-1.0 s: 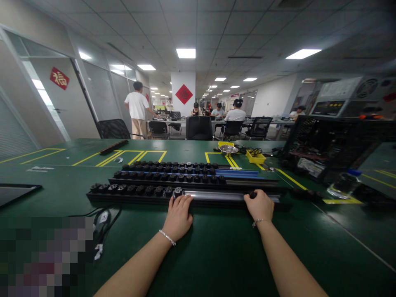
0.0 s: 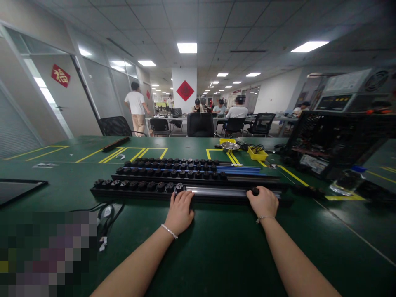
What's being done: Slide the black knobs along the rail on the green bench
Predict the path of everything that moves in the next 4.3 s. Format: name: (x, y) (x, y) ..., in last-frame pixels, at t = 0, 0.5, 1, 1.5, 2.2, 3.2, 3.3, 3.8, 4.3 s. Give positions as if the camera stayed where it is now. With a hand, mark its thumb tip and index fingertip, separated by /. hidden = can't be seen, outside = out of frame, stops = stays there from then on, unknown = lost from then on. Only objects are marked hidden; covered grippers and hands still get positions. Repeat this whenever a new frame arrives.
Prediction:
black knob: (256, 191) (257, 191) (260, 191) (263, 191) (266, 191) (272, 192) (272, 192) (275, 192) (277, 192)
right hand: (252, 192)/(255, 190) (253, 191)/(256, 191) (256, 192)/(259, 191) (259, 191)/(264, 190) (261, 192)/(269, 192) (267, 191)/(274, 192) (267, 192)/(274, 192) (269, 192)/(277, 192) (271, 192)/(278, 192)

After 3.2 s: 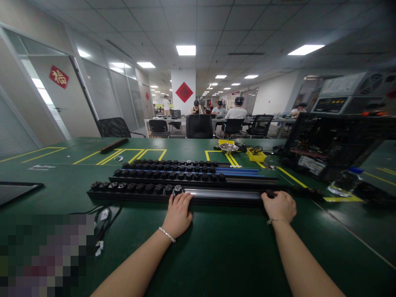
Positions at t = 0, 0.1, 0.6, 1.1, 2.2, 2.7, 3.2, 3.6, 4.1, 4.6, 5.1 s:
black knob: (270, 194) (271, 194) (273, 194) (276, 194) (281, 195) (284, 195) (286, 196) (288, 196) (290, 197) (292, 197) (294, 197)
right hand: (266, 193)/(272, 194) (266, 193)/(273, 193) (268, 193)/(275, 193) (270, 194)/(277, 194) (275, 193)/(282, 194) (277, 193)/(285, 195) (279, 193)/(287, 195) (280, 193)/(288, 195) (282, 193)/(289, 196) (284, 195)/(291, 195) (286, 195)/(293, 195)

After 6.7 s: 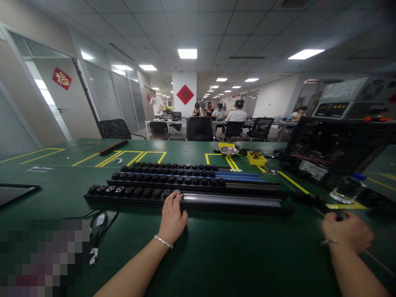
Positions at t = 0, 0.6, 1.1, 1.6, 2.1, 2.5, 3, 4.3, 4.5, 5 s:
black knob: (177, 194) (176, 193) (177, 194) (179, 194) (181, 194) (182, 194) (184, 195) (186, 194) stops

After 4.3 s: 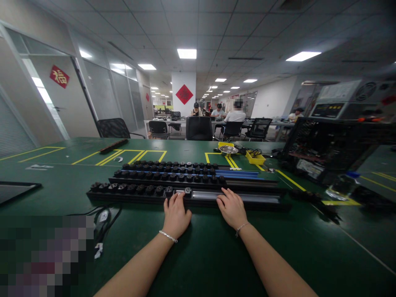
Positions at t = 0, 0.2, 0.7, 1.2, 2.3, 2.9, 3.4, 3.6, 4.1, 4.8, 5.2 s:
black knob: (187, 191) (188, 191) (189, 192) (191, 192) (194, 192) (196, 192) (197, 192) (197, 192) (198, 192) (202, 192) (203, 193)
left hand: (185, 210)/(184, 194) (185, 210)/(185, 193) (186, 211)/(186, 193) (186, 211)/(187, 193) (189, 212)/(191, 193) (190, 214)/(193, 194) (191, 215)/(194, 195) stops
right hand: (219, 199)/(217, 199) (219, 199)/(217, 199) (219, 199)/(217, 199) (216, 202)/(213, 198) (206, 212)/(201, 198) (205, 213)/(199, 198) (207, 211)/(200, 198) (207, 211)/(201, 198) (208, 209)/(202, 198) (210, 207)/(204, 199) (211, 206)/(205, 199)

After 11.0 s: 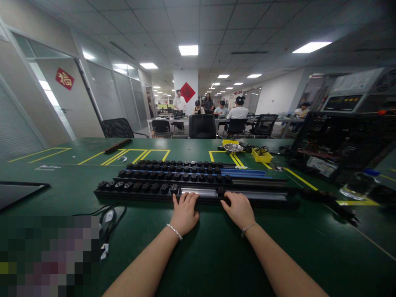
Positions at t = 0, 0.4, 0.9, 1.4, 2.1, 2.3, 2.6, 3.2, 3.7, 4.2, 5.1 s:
black knob: (221, 192) (223, 192) (225, 192) (227, 191) (229, 192) (232, 193) (234, 193) (237, 193) (239, 193) (241, 193) (243, 193)
right hand: (223, 200)/(224, 199) (224, 199)/(227, 200) (226, 196)/(230, 200) (226, 192)/(231, 191) (227, 192)/(231, 190) (229, 192)/(232, 190) (231, 193)/(234, 189) (234, 193)/(237, 189) (236, 193)/(239, 189) (238, 193)/(240, 189) (240, 193)/(243, 189)

